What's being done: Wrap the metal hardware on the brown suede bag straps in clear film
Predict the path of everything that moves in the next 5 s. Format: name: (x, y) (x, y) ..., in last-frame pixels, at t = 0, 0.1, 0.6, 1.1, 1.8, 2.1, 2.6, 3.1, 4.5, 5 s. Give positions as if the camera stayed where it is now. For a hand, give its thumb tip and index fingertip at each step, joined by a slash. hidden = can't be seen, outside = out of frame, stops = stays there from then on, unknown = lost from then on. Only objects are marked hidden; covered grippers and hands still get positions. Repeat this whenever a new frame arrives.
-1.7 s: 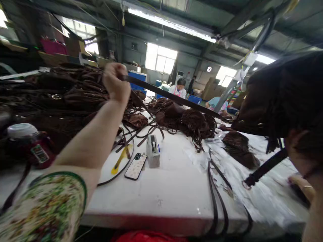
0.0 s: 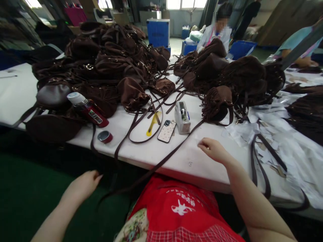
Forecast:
brown suede fringed bag: (218, 104) (218, 104) (218, 104) (218, 104) (217, 103) (232, 113) (208, 128) (213, 128) stops
short clear film sleeve: hidden hidden hidden (182, 146) (183, 164) (182, 166) (183, 174) (186, 184) (194, 178) (196, 176)
left hand: (110, 172)/(106, 177) (135, 165)/(134, 159) (191, 158)/(192, 152) unknown
right hand: (199, 145)/(199, 148) (196, 154)/(194, 158) (204, 147)/(206, 144) (184, 152)/(183, 158) (226, 111)/(226, 113) (249, 132)/(246, 132) (224, 148)/(223, 150) (220, 172)/(213, 174) (214, 172)/(210, 164) (219, 169)/(210, 163)

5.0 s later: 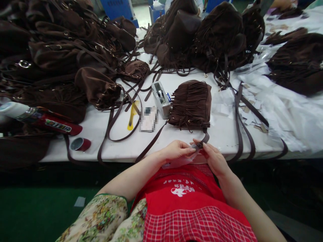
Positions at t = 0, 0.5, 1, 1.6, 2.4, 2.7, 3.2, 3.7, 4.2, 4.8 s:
short clear film sleeve: (182, 158) (184, 156) (184, 156) (187, 152) (190, 148) (192, 147) (193, 150) (195, 151) (201, 146) (206, 130)
left hand: (197, 151)/(192, 158) (197, 157)/(197, 154) (199, 153)/(199, 151) (197, 141)/(197, 148) (200, 135)/(193, 140) (199, 134)/(196, 138) (201, 127)/(198, 130) (201, 134)/(200, 136) (201, 139)/(199, 140) (210, 154)/(207, 141)
right hand: (203, 144)/(195, 141) (203, 144)/(203, 146) (205, 141)/(204, 145) (206, 135)/(205, 134) (212, 131)/(208, 128) (207, 125)/(208, 128) (209, 126)/(209, 128) (207, 129)/(207, 130) (210, 125)/(210, 126) (211, 119)/(210, 121)

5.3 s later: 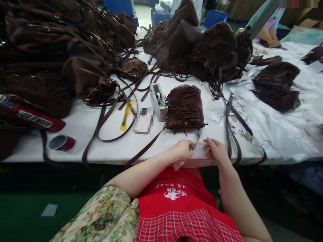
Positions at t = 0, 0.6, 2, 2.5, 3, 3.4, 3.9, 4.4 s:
short clear film sleeve: (193, 146) (184, 151) (186, 141) (189, 143) (193, 145) (194, 142) (192, 143) (191, 141)
left hand: (190, 152)/(194, 150) (189, 151)/(190, 159) (184, 142)/(181, 145) (191, 145)/(190, 142) (190, 144)/(194, 140) (197, 143)/(192, 144) (193, 147)/(191, 147) (188, 148)/(189, 147)
right hand: (206, 137)/(204, 140) (200, 129)/(203, 136) (188, 153)/(184, 152) (193, 142)/(191, 141) (194, 145)/(193, 149) (201, 149)/(198, 144) (198, 148)/(194, 145) (191, 148)/(190, 147)

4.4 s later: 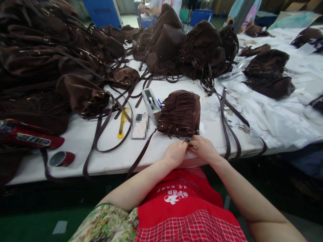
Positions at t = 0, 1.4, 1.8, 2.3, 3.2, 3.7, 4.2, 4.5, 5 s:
small cardboard strip: hidden hidden hidden (242, 121) (202, 152) (199, 152) (194, 153) (192, 151) (191, 151)
left hand: (185, 148)/(186, 147) (189, 146)/(190, 148) (189, 146)/(190, 149) (189, 146)/(189, 147) (192, 141)/(189, 144) (192, 142)/(188, 145) (192, 143)/(188, 145) (189, 142)/(185, 143) (190, 145)/(188, 146)
right hand: (188, 148)/(188, 147) (209, 146)/(207, 147) (236, 127)/(236, 123) (259, 124)/(254, 124) (210, 158)/(212, 160) (208, 159)/(208, 161) (193, 156)/(191, 155) (195, 154)/(191, 149) (188, 146)/(189, 147)

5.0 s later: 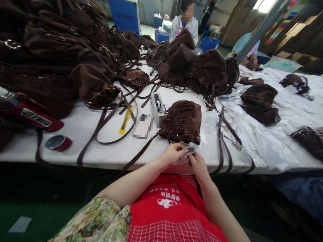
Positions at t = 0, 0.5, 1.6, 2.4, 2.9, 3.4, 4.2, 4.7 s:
short clear film sleeve: (190, 149) (187, 149) (184, 152) (183, 152) (181, 150) (189, 157) (187, 156) (188, 152)
small cardboard strip: (189, 157) (186, 160) (184, 154) (183, 152) (181, 151) (186, 158) (185, 156) (186, 153)
left hand: (189, 150)/(187, 152) (185, 151)/(184, 153) (183, 155)/(185, 142) (185, 157)/(183, 160) (181, 150)/(182, 156) (186, 159)/(184, 161) (184, 158)/(183, 160) (186, 154)/(185, 160)
right hand: (187, 152)/(187, 154) (190, 164)/(185, 161) (185, 151)/(186, 151) (185, 152)/(183, 155) (189, 158)/(182, 150) (172, 116)/(169, 115) (160, 117)/(163, 121) (196, 147)/(196, 150)

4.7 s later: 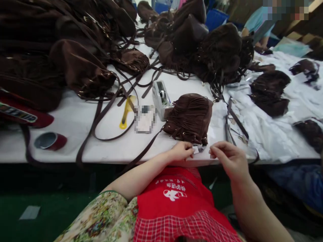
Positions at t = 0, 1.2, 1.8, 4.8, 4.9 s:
brown suede fringed bag: (189, 118) (191, 117) (191, 119) (187, 101) (187, 101)
short clear film sleeve: (197, 149) (204, 146) (200, 147) (203, 119) (203, 119)
left hand: (195, 151)/(193, 157) (199, 147)/(195, 154) (194, 149)/(192, 148) unknown
right hand: (212, 147)/(211, 150) (195, 149)/(194, 158) (214, 138)/(216, 140) (206, 120)/(207, 115) (200, 126)/(201, 123)

